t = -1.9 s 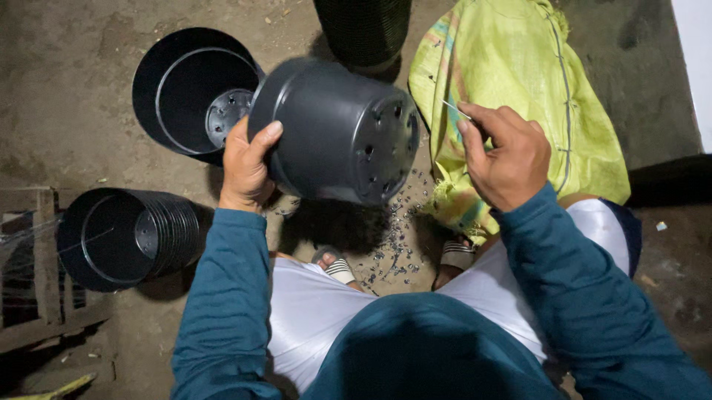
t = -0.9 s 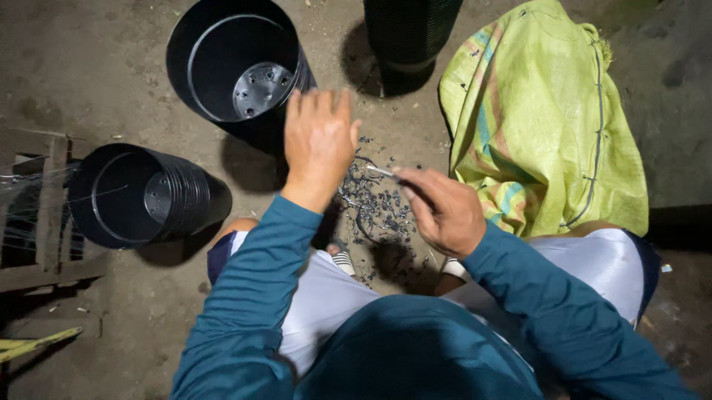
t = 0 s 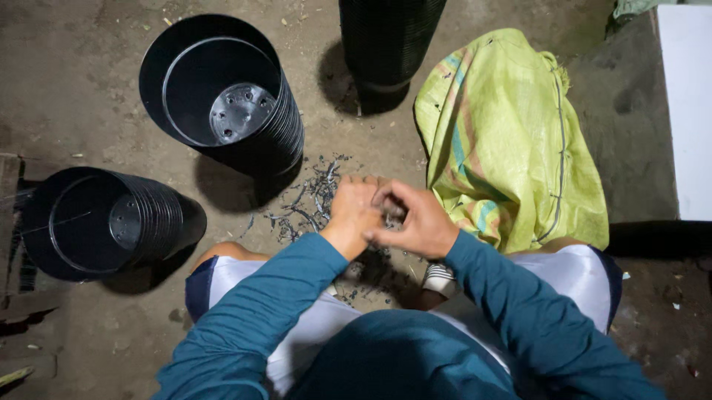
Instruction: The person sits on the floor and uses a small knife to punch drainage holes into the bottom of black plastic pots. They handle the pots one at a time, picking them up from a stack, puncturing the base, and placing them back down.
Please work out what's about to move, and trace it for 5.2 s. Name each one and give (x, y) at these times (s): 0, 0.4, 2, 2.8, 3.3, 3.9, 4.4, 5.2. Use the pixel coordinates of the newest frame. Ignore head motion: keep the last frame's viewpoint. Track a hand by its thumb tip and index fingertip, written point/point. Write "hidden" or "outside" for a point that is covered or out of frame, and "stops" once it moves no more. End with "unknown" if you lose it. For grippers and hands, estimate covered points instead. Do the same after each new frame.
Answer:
small knife: (390, 212) (397, 202) (505, 127) (471, 141) (457, 144) (452, 148) (466, 142) (442, 146)
black plastic pot: hidden hidden outside (375, 126) (368, 136) (375, 123) (379, 134) (377, 131)
left hand: (379, 205)/(373, 197) (386, 200)/(379, 190) outside (312, 92)/(320, 92) (326, 102)/(326, 93) (319, 99)/(319, 98) (332, 107)/(332, 103) (324, 101)/(330, 100)
right hand: (377, 224)/(384, 200) (376, 214)/(385, 201) (490, 127)/(493, 120) (470, 145)/(470, 136) (459, 159)/(458, 146) (463, 152)/(445, 168) (454, 150)/(452, 149) (455, 165)/(450, 142)

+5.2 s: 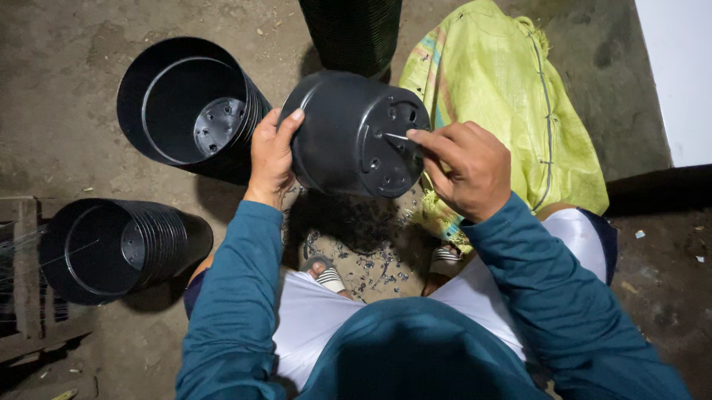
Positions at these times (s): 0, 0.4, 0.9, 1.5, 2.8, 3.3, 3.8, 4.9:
small knife: (408, 139) (418, 130) (429, 156) (427, 142) (425, 151) (430, 142) (452, 132) (418, 153)
black plastic pot: (354, 133) (356, 134) (352, 121) (341, 114) (345, 147) (348, 134) (358, 122) (356, 136)
left hand: (297, 113)/(304, 111) (298, 114)/(305, 112) (279, 106)/(290, 103) (268, 104)/(277, 104) (287, 129)/(304, 118) (298, 131)/(301, 115) (307, 131)/(310, 115) (315, 131)/(319, 116)
right hand: (425, 156)/(414, 134) (431, 138)/(427, 126) (413, 176)/(429, 170) (433, 145)/(437, 139) (428, 154)/(432, 153) (430, 147)/(430, 153) (450, 127)/(450, 148) (429, 159)/(419, 141)

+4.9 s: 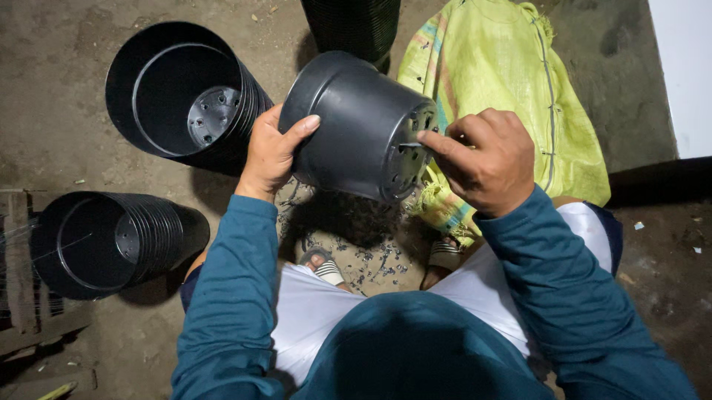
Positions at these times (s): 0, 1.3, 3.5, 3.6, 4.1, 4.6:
small knife: (421, 144) (436, 148) (492, 107) (480, 105) (401, 148) (391, 157)
black plastic pot: (356, 127) (358, 120) (173, 94) stops
black plastic pot: hidden hidden outside (358, 51) (343, 150) (346, 155)
left hand: (313, 122)/(317, 106) (314, 120)/(317, 103) outside (300, 9)/(299, 2) (285, 116)/(294, 121) (296, 120)/(301, 127)
right hand: (431, 151)/(421, 133) (420, 157)/(421, 157) (495, 109)/(479, 106) (484, 111)/(474, 105) (412, 159)/(406, 142) (403, 170)/(393, 152)

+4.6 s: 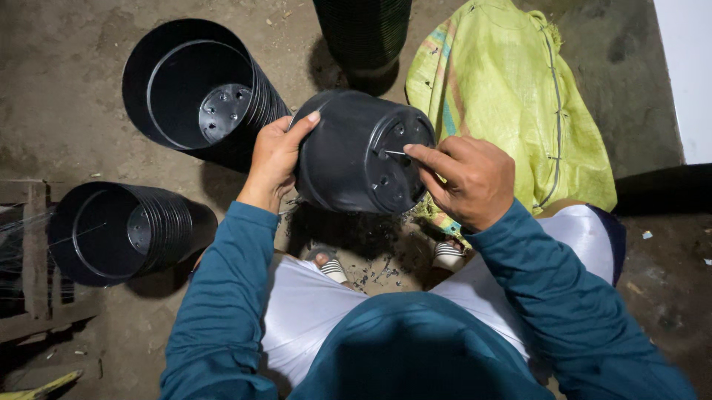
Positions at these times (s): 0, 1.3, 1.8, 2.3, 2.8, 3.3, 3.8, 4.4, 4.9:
small knife: (407, 153) (431, 153) (430, 153) (458, 135) (493, 116) (433, 126) (435, 137) (447, 145) (432, 145)
black plastic pot: (362, 152) (351, 143) (355, 96) (357, 84) (365, 116) (367, 131) (360, 143) (381, 112) (365, 115)
left hand: (314, 116)/(318, 124) (305, 134)/(329, 117) (332, 160)/(335, 130) (333, 161)/(335, 127) (322, 155)/(332, 121) (318, 142)/(331, 124) (321, 145)/(331, 127) (301, 149)/(312, 147) (334, 139)/(337, 121)
right hand: (419, 166)/(409, 148) (434, 154)/(431, 162) (432, 153)/(428, 167) (461, 140)/(461, 150) (470, 117)/(467, 127) (455, 150)/(441, 119) (442, 150)/(439, 137) (456, 143)/(440, 154) (438, 148)/(438, 157)

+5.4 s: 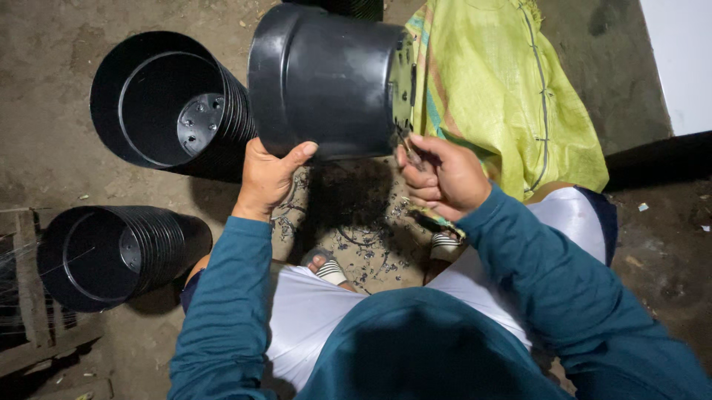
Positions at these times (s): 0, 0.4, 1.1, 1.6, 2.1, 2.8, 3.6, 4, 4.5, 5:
small knife: (412, 151) (416, 131) (457, 116) (422, 115) (413, 141) (405, 144) (414, 147) (423, 123) (464, 125) (430, 110)
black plastic pot: (330, 84) (341, 111) (348, 129) (348, 138) (330, 149) (350, 135) (340, 93) (347, 112) (340, 118) (345, 130)
left hand: (311, 147)/(311, 132) (312, 149)/(313, 130) (278, 130)/(296, 119) (292, 137)/(301, 124) (283, 136)/(288, 121) (293, 139)/(311, 134) (320, 145)/(318, 130) (322, 150)/(322, 134) (282, 135)/(296, 116) (292, 142)/(302, 126)
right hand: (418, 138)/(409, 163) (402, 147)/(411, 130) (448, 125)/(445, 126) (433, 131)/(423, 109) (419, 144)/(417, 142) (415, 145)/(413, 149) (421, 135)/(412, 157) (404, 136)/(405, 133) (445, 138)/(451, 131) (442, 122)/(436, 107)

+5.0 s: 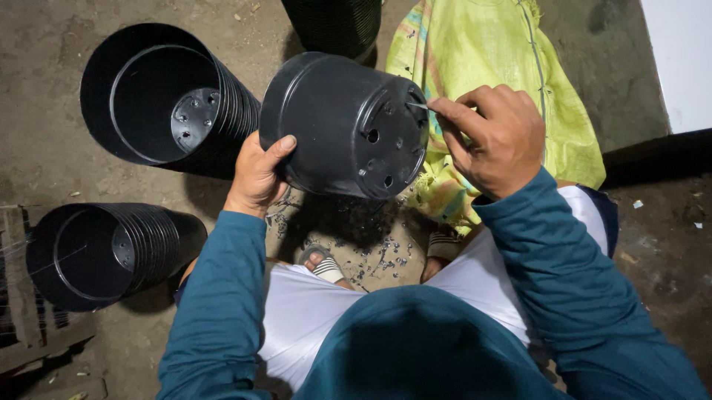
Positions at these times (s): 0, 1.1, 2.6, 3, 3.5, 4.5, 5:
small knife: (429, 108) (417, 144) (511, 73) (459, 99) (430, 114) (439, 115) (454, 88)
black plastic pot: (343, 127) (329, 147) (330, 119) (285, 92) (119, 80) (153, 81) (153, 81)
left hand: (289, 139)/(299, 123) (284, 146)/(292, 132) (266, 137)/(280, 115) (223, 121)/(229, 93) (203, 103)/(164, 88) outside unknown
right hand: (441, 120)/(436, 104) (420, 146)/(419, 148) (489, 70)/(486, 86) (438, 107)/(442, 103) (415, 126)/(421, 130) (423, 125)/(429, 129) (455, 100)/(450, 91)

